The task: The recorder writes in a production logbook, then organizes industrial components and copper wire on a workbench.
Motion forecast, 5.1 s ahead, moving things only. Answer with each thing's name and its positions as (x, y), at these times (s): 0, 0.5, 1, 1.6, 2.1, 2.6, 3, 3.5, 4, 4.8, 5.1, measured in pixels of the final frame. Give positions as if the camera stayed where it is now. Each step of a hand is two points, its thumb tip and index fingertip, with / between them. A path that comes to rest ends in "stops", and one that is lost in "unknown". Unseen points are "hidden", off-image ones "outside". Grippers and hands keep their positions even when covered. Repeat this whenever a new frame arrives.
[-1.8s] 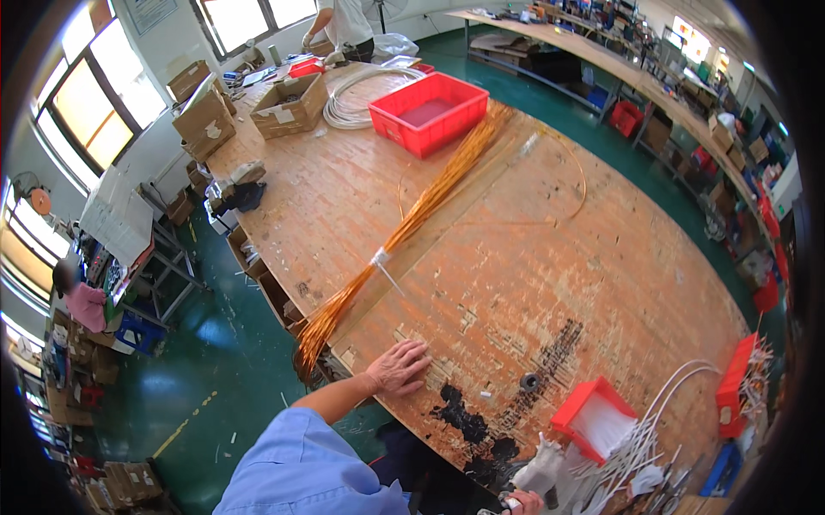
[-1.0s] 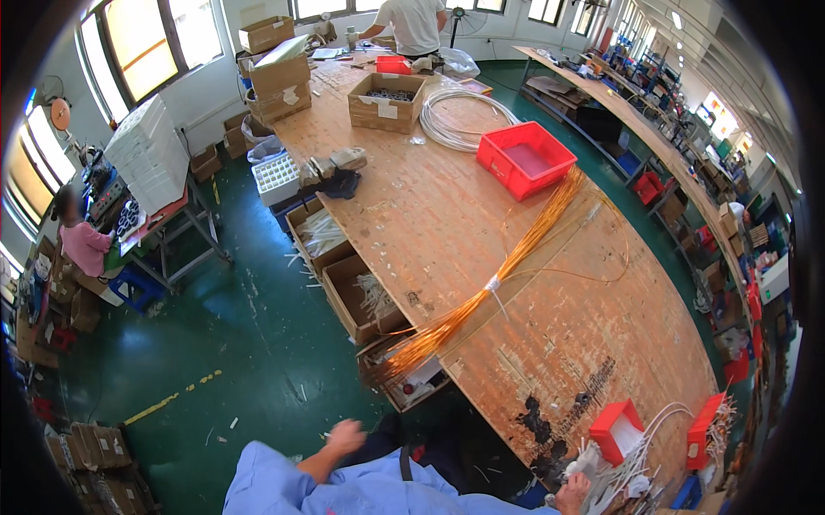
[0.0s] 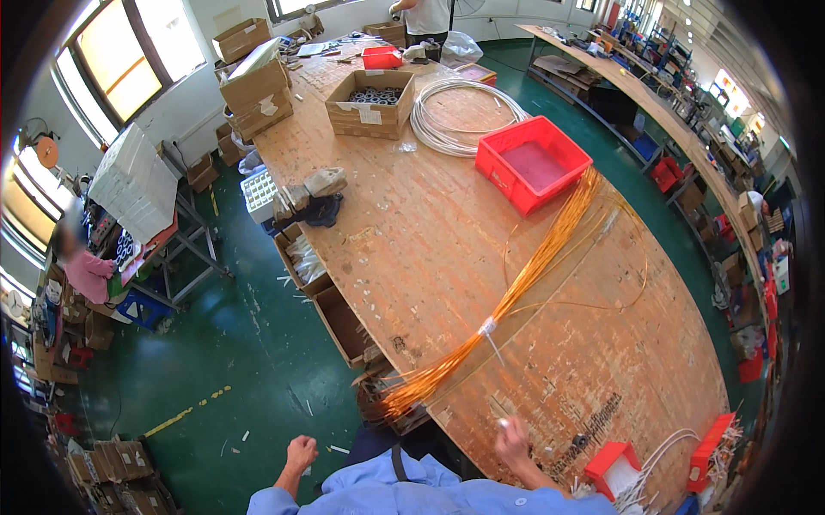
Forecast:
cardboard box of metal rings: (370, 104) (370, 104) (374, 103) (375, 113) (389, 149) (410, 195) (407, 235) (408, 240) (407, 234) (404, 214) (401, 174)
coil of white-sleeved copper wire: (467, 117) (467, 117) (467, 117) (467, 117) (467, 117) (467, 117) (467, 117) (467, 117) (467, 117) (457, 123) (449, 118)
left hand: (313, 442)/(314, 445) (375, 229)/(373, 206) (403, 119)/(393, 112) (397, 135)/(389, 138) (408, 193)/(400, 194) (408, 263)/(397, 259) (370, 282)/(360, 275) (369, 260)/(359, 252) (372, 258)/(361, 250) (376, 249)/(366, 240) (390, 193)/(376, 188)
right hand: (504, 433)/(502, 424) (475, 260)/(486, 247) (472, 268)/(483, 250) (470, 266)/(481, 249) (471, 261)/(481, 246) (471, 259)/(481, 244) (476, 265)/(480, 253) (478, 266)/(483, 254) (452, 183)/(456, 175) (421, 154)/(431, 152) (412, 155)/(425, 154)

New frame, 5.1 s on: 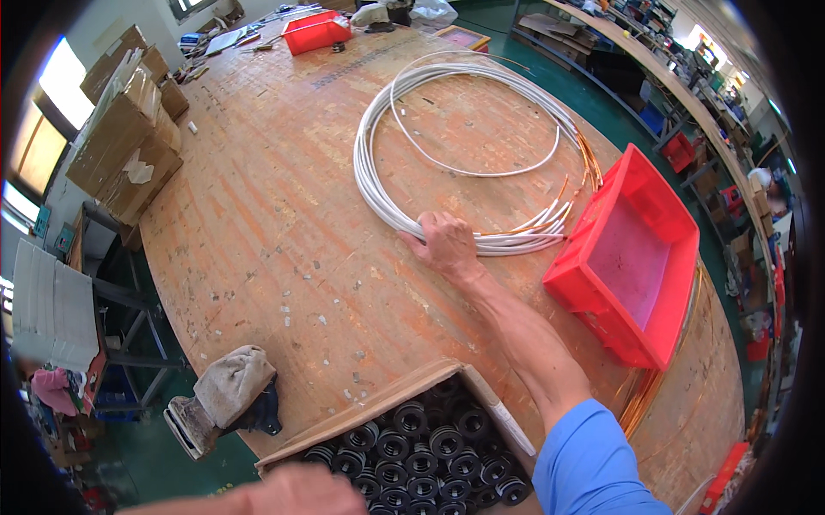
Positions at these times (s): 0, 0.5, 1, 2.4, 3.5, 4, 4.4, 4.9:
coil of white-sleeved copper wire: (474, 154) (437, 167) (446, 179) (454, 174) (428, 168) (452, 154) (456, 164) (469, 188)
left hand: outside (341, 201)/(326, 204) (350, 213)/(337, 210) (352, 311)/(367, 335) (341, 191)/(334, 175) (363, 207)/(383, 192) (373, 218)/(384, 196) (411, 250)/(414, 219)
right hand: (403, 240)/(427, 232) (409, 268)/(437, 259) (431, 297)/(453, 277) (438, 290)/(460, 273) (445, 274)/(462, 273) (444, 275)/(459, 272) (442, 277)/(458, 273) (436, 282)/(454, 276)

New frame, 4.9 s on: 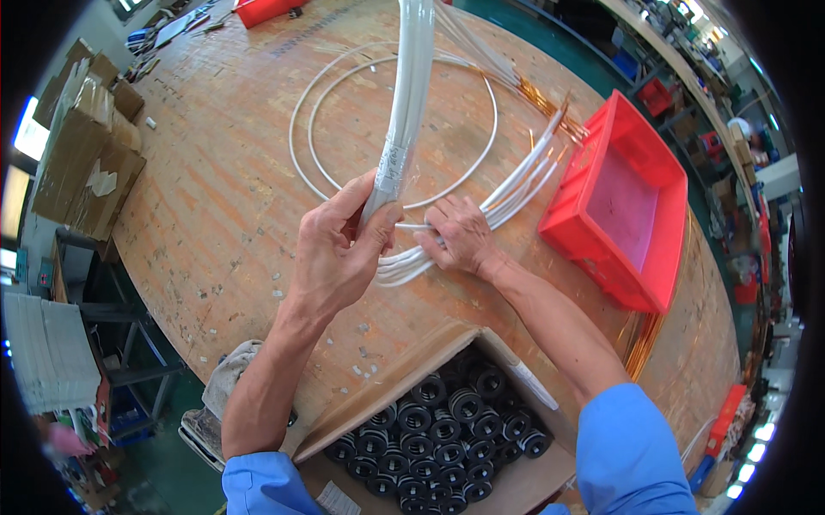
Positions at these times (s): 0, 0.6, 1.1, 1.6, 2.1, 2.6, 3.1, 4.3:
cardboard box of metal rings: (432, 431) (432, 431) (432, 431) (432, 431) (432, 431) (432, 431) (432, 431) (444, 477)
coil of white-sleeved copper wire: (445, 135) (449, 168) (445, 172) (511, 214) (513, 233) (517, 229) (419, 110) (437, 171)
left hand: (397, 211)/(395, 176) (415, 232)/(413, 208) (417, 232)/(414, 210) (495, 306)/(508, 284) (500, 312)/(512, 288) (500, 311)/(512, 291) (290, 154)/(278, 143) (337, 414)/(321, 409)
right hand: (421, 238)/(439, 229) (415, 238)/(436, 229) (417, 238)/(436, 228) (415, 238)/(427, 221) (415, 235)/(431, 222) (418, 233)/(437, 223) (416, 226)/(430, 205) (443, 233)/(447, 194)

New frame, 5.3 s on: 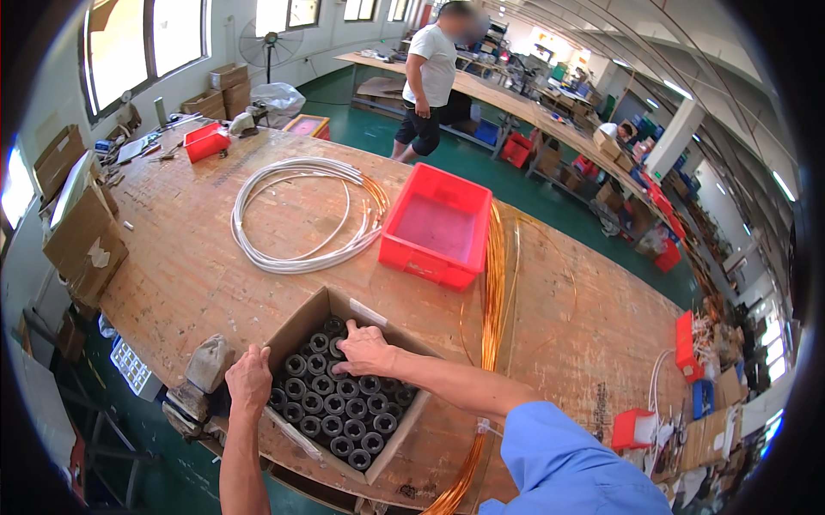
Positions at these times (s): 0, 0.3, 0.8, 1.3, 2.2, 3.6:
cardboard box of metal rings: (342, 384) (344, 382) (344, 385) (341, 385) (353, 396) (353, 396)
small stack of metal rings: hidden hidden (341, 347) (349, 332) (528, 496) (562, 427)
left hand: (266, 350)/(258, 360) (266, 345)/(257, 356) (263, 343)/(253, 353) (262, 341)/(252, 349) (375, 359)/(363, 355) (552, 456)/(544, 453)
right hand: (337, 374)/(349, 350) (338, 364)/(351, 347) (334, 363)/(348, 350) (350, 336)/(352, 343) (537, 494)/(532, 501) (562, 444)/(562, 438)

